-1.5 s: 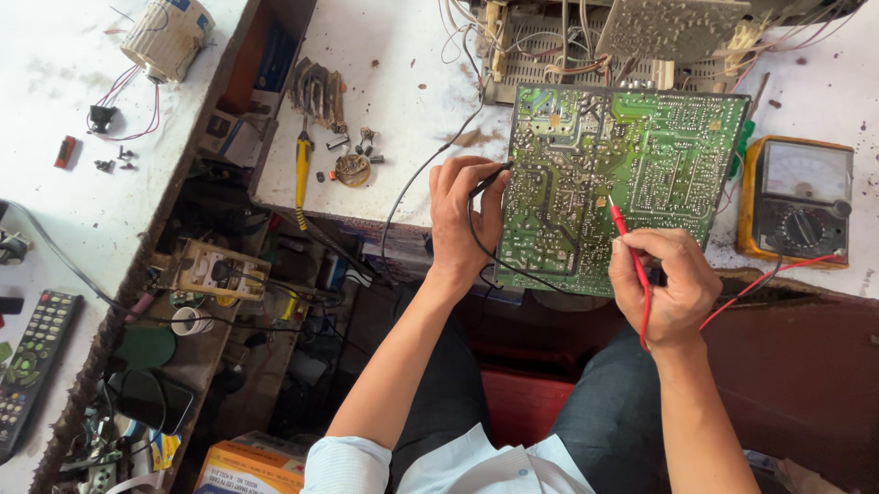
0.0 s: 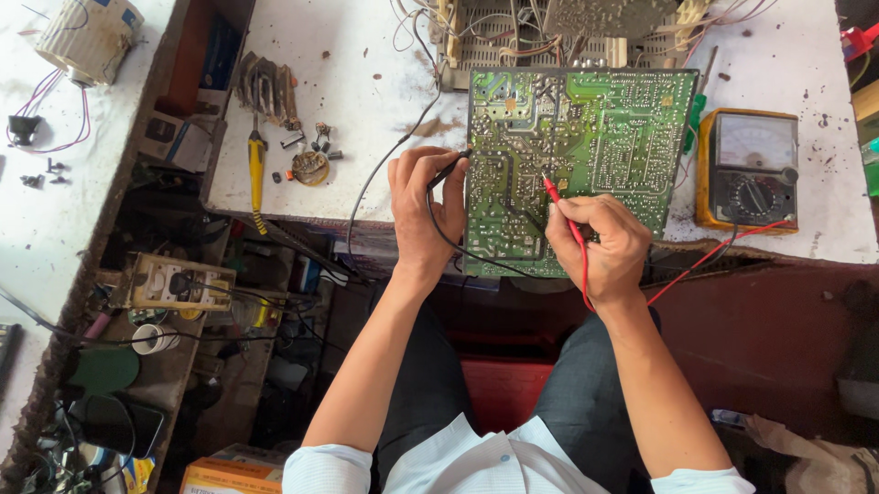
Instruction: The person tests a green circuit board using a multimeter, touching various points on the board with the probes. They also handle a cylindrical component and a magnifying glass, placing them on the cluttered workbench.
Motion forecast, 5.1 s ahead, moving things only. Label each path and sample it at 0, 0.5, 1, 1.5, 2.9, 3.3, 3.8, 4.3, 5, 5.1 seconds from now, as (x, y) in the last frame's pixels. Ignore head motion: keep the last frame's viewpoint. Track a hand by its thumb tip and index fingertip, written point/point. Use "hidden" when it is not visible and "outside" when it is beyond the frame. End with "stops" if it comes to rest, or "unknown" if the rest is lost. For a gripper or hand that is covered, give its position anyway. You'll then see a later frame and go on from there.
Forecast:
red multimeter probe: (562, 209) (560, 212) (552, 209) (546, 214) (548, 199) stops
right hand: (553, 207)/(564, 207) (551, 208)/(561, 208) (544, 207)/(554, 207) (537, 209)/(547, 211) (535, 203)/(547, 196) (533, 204)/(545, 197) (540, 201)/(547, 198) (530, 206)/(541, 198) stops

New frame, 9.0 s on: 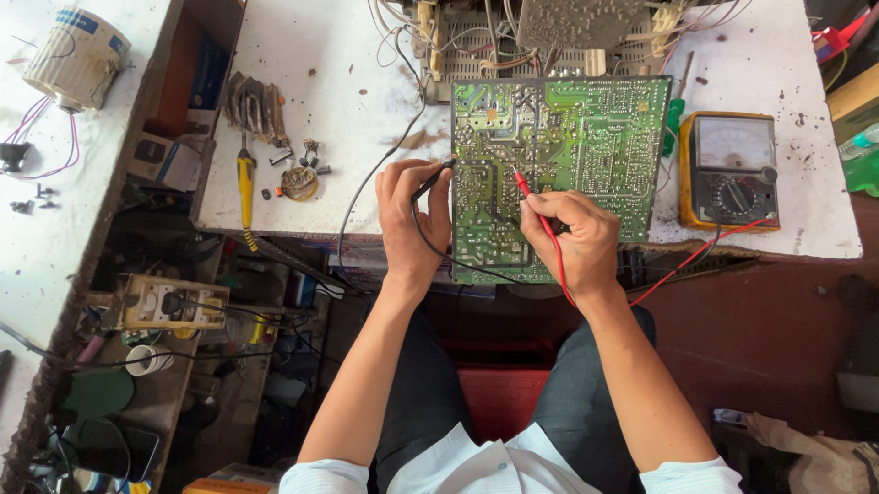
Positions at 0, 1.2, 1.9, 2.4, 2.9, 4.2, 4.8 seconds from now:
red multimeter probe: (533, 203) (534, 198) (535, 198) (538, 197) (535, 200) (541, 202) (612, 252)
black multimeter probe: (431, 178) (428, 178) (429, 177) (430, 177) (430, 176) (429, 176) (553, 255)
left hand: (445, 174)/(437, 170) (443, 171)/(435, 169) (443, 171)/(436, 169) (444, 171)/(435, 168) (444, 171)/(435, 168) (445, 172)/(439, 169) (561, 282)/(559, 270)
right hand: (524, 205)/(530, 202) (526, 199)/(532, 196) (527, 201)/(533, 198) (531, 199)/(538, 195) (527, 200)/(534, 197) (537, 206)/(546, 198) (582, 271)/(579, 255)

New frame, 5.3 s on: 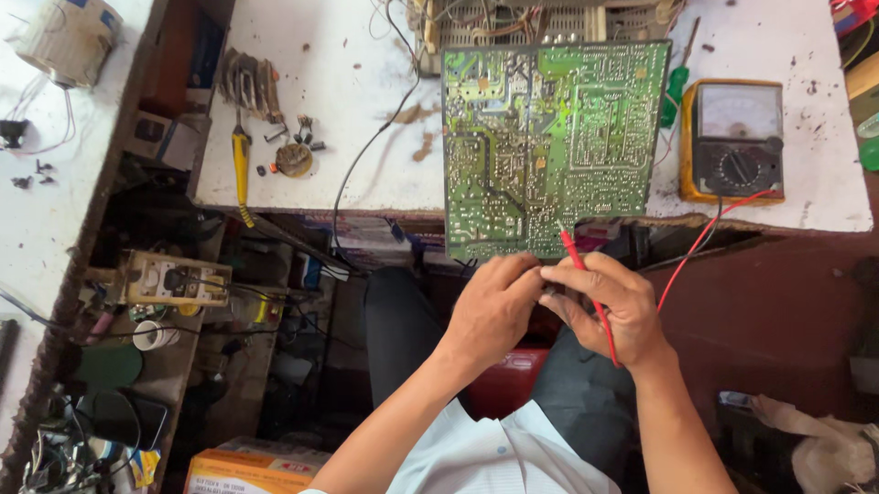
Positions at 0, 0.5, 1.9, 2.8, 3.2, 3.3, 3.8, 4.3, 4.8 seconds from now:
red multimeter probe: (581, 268) (623, 264) (537, 267) (531, 270) (594, 255) (594, 245) (574, 197) (556, 194) (546, 180)
black multimeter probe: (538, 279) (421, 276) (502, 287) (507, 284) (513, 312) (498, 294) (419, 160) stops
left hand: (534, 292)/(540, 274) (431, 279)/(428, 264) (497, 267)/(504, 259) (505, 259)/(508, 257) (493, 335)/(520, 302) (491, 314)/(509, 285) (429, 159)/(433, 144) (432, 150)/(436, 135) (434, 148)/(437, 134)
right hand: (547, 301)/(554, 269) (609, 277)/(612, 252) (529, 262)/(536, 255) (523, 265)/(529, 259) (593, 255)/(592, 242) (601, 249)/(598, 236) (574, 202)/(583, 193) (556, 199)/(561, 192) (544, 189)/(548, 174)

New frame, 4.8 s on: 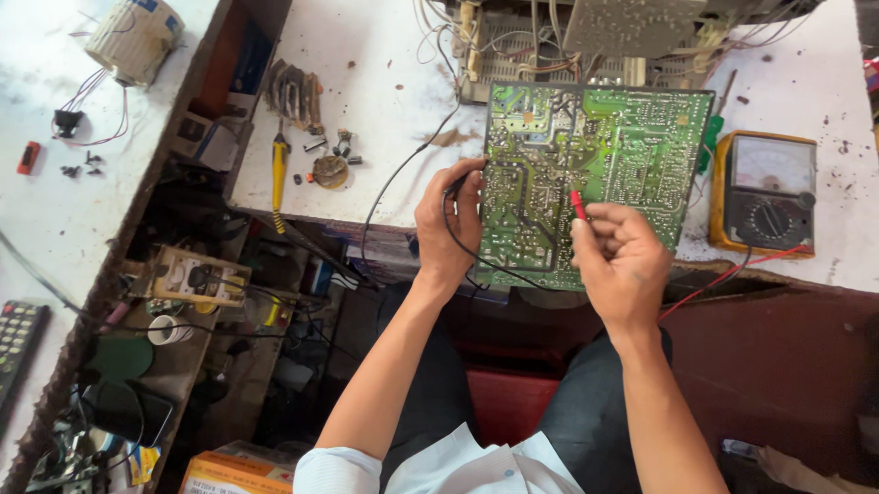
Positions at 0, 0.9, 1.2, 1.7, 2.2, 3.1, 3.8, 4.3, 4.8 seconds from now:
red multimeter probe: (582, 215) (561, 204) (559, 200) stops
right hand: (579, 225)/(585, 210) (557, 205)/(560, 199) (555, 202)/(556, 198) stops

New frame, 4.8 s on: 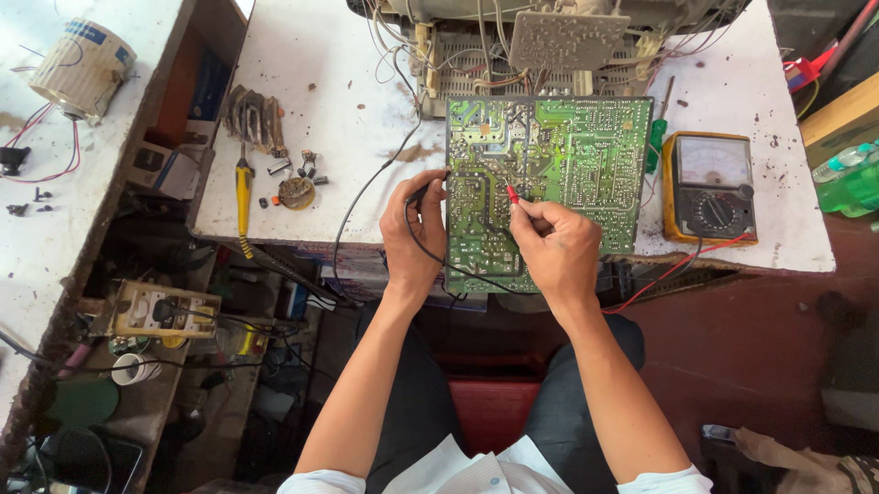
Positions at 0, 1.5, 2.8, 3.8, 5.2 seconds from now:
black multimeter probe: (420, 191) (423, 190) (420, 187) (423, 186) (320, 326)
left hand: (436, 184)/(441, 172) (437, 186)/(441, 173) (435, 183)/(438, 172) (436, 182)/(441, 169) (310, 323)/(327, 321)

